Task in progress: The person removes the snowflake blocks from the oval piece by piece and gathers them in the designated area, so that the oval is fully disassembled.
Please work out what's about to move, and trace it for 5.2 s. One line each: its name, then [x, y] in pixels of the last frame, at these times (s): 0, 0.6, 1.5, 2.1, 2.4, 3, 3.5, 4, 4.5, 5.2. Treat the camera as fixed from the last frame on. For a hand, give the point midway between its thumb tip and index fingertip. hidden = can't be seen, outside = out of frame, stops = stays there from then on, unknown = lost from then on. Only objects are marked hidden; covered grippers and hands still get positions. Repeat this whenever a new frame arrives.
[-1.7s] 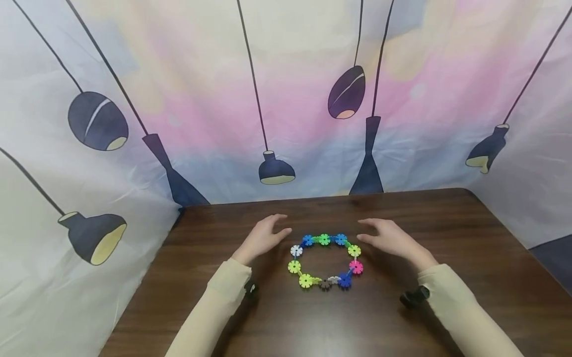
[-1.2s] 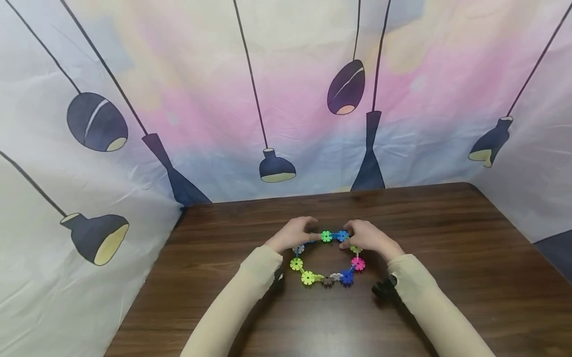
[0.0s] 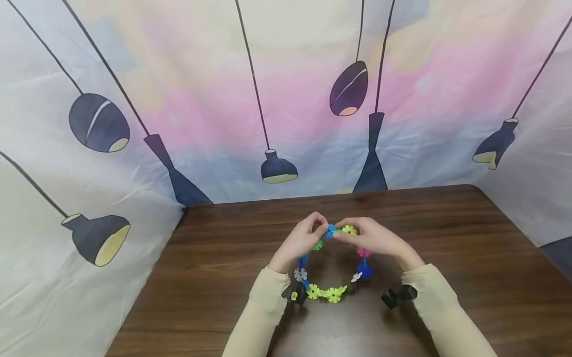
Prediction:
multicolored chain of snowflake blocks: [315, 292] [325, 272] [325, 287] [327, 293] [331, 294] [334, 299] [339, 287] [356, 298] [350, 306] [345, 313]
green snowflake block: [339, 232] [324, 210] [327, 226] [332, 230] [334, 230] [334, 228] [340, 220] [342, 223] [337, 227] [337, 232]
yellow snowflake block: [349, 231] [333, 207] [337, 220] [341, 224] [342, 224] [345, 223] [352, 215] [354, 218] [348, 222] [345, 228]
left hand: [321, 227] [305, 210] [318, 226] [322, 231] [325, 233] [322, 233] [315, 229] [315, 245] [310, 233] [327, 238]
right hand: [328, 232] [337, 208] [327, 227] [331, 232] [333, 234] [334, 232] [342, 222] [344, 226] [339, 230] [336, 235]

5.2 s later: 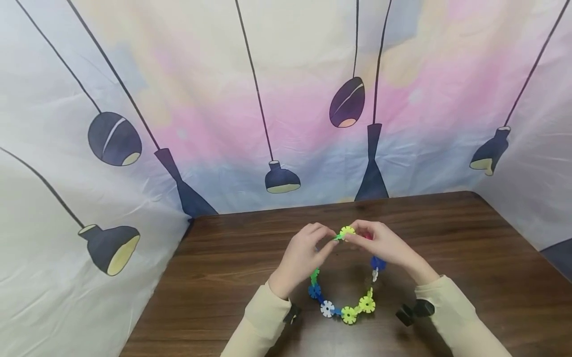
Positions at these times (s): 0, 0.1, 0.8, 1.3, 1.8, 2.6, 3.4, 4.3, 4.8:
multicolored chain of snowflake blocks: [349, 315] [350, 317] [356, 325] [360, 327] [362, 330] [373, 302] [378, 313] [377, 310] [379, 319]
green snowflake block: [340, 237] [341, 239] [340, 245] [343, 244] [341, 246] [328, 246] [280, 217] [272, 238] [273, 250]
yellow snowflake block: [347, 233] [348, 235] [348, 239] [349, 239] [349, 241] [378, 217] [368, 229] [358, 228] [356, 234]
left hand: [330, 242] [331, 244] [332, 247] [333, 248] [333, 250] [317, 248] [269, 218] [261, 237] [262, 250]
right hand: [339, 240] [341, 240] [343, 242] [344, 242] [344, 243] [368, 221] [362, 229] [354, 231] [355, 238]

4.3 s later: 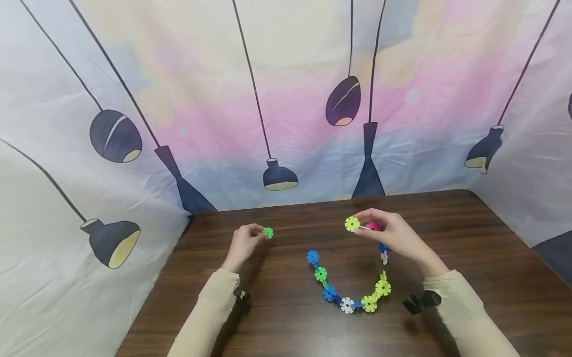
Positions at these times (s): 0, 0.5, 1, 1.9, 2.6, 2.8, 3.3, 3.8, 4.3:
multicolored chain of snowflake blocks: [369, 303] [372, 312] [372, 315] [371, 315] [360, 321] [360, 322] [356, 324] [357, 326] [363, 322]
green snowflake block: [268, 233] [269, 245] stops
yellow snowflake block: [352, 224] [351, 230] [351, 232] [347, 233] [337, 238] [336, 239] [332, 242] [331, 243] [314, 232]
white snowflake block: [364, 228] [363, 233] [364, 235] [360, 236] [350, 240] [348, 242] [345, 245] [344, 246] [347, 242]
left hand: [259, 233] [259, 246] [259, 247] [264, 230] [307, 236] [316, 241] [323, 247] [323, 248] [305, 237]
right hand: [349, 227] [350, 234] [351, 237] [348, 239] [339, 244] [338, 246] [334, 248] [333, 251] [337, 248]

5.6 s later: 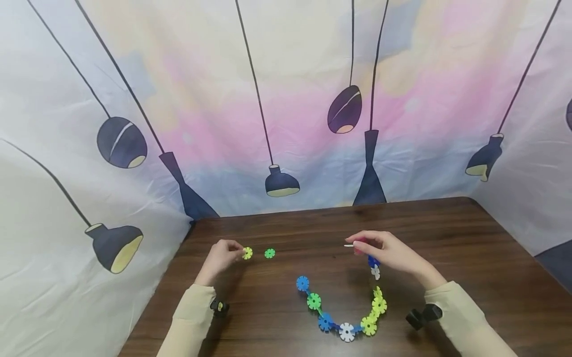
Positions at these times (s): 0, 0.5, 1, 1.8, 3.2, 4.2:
multicolored chain of snowflake blocks: [369, 324] [370, 330] [369, 332] [365, 334] [340, 336] [343, 340]
yellow snowflake block: [247, 253] [245, 265] stops
white snowflake block: [350, 246] [351, 250] [350, 251] [349, 248] [337, 255] [339, 260]
left hand: [236, 253] [233, 265] [233, 265] [237, 261] [328, 257] [329, 263]
right hand: [345, 245] [349, 252] [349, 254] [349, 251] [338, 258] [341, 264]

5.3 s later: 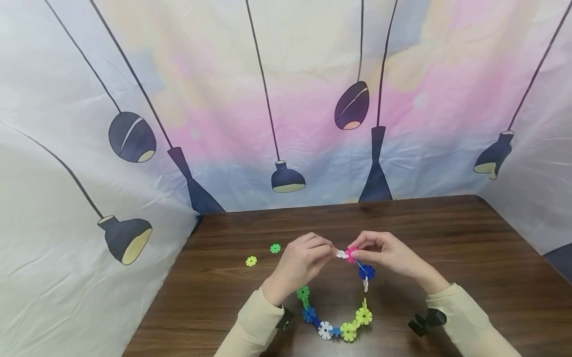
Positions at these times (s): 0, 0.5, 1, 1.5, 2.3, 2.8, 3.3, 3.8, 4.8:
multicolored chain of snowflake blocks: [349, 331] [351, 335] [356, 341] [365, 333] [366, 334] [375, 332] [368, 338] [356, 339] [362, 337]

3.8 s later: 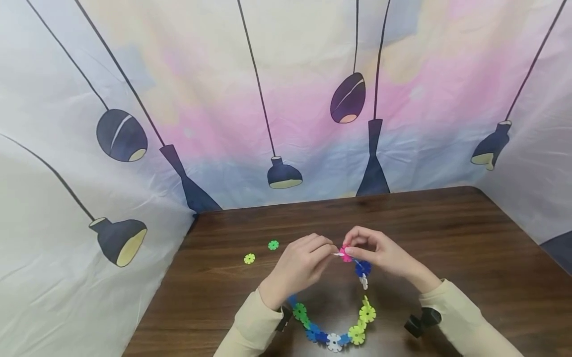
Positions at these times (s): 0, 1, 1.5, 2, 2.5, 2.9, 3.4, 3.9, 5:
multicolored chain of snowflake blocks: [357, 335] [362, 333] [370, 334] [367, 339] [367, 339] [362, 340] [370, 320] [374, 315] [378, 308]
white snowflake block: [339, 254] [341, 260] [341, 262] [342, 263] [343, 268] [340, 265] [290, 230] [250, 212] [264, 259]
left hand: [330, 255] [332, 260] [334, 262] [332, 264] [330, 268] [329, 267] [284, 233] [242, 216] [257, 258]
right hand: [340, 252] [341, 260] [342, 261] [342, 265] [344, 271] [345, 269] [346, 248] [349, 244] [354, 239]

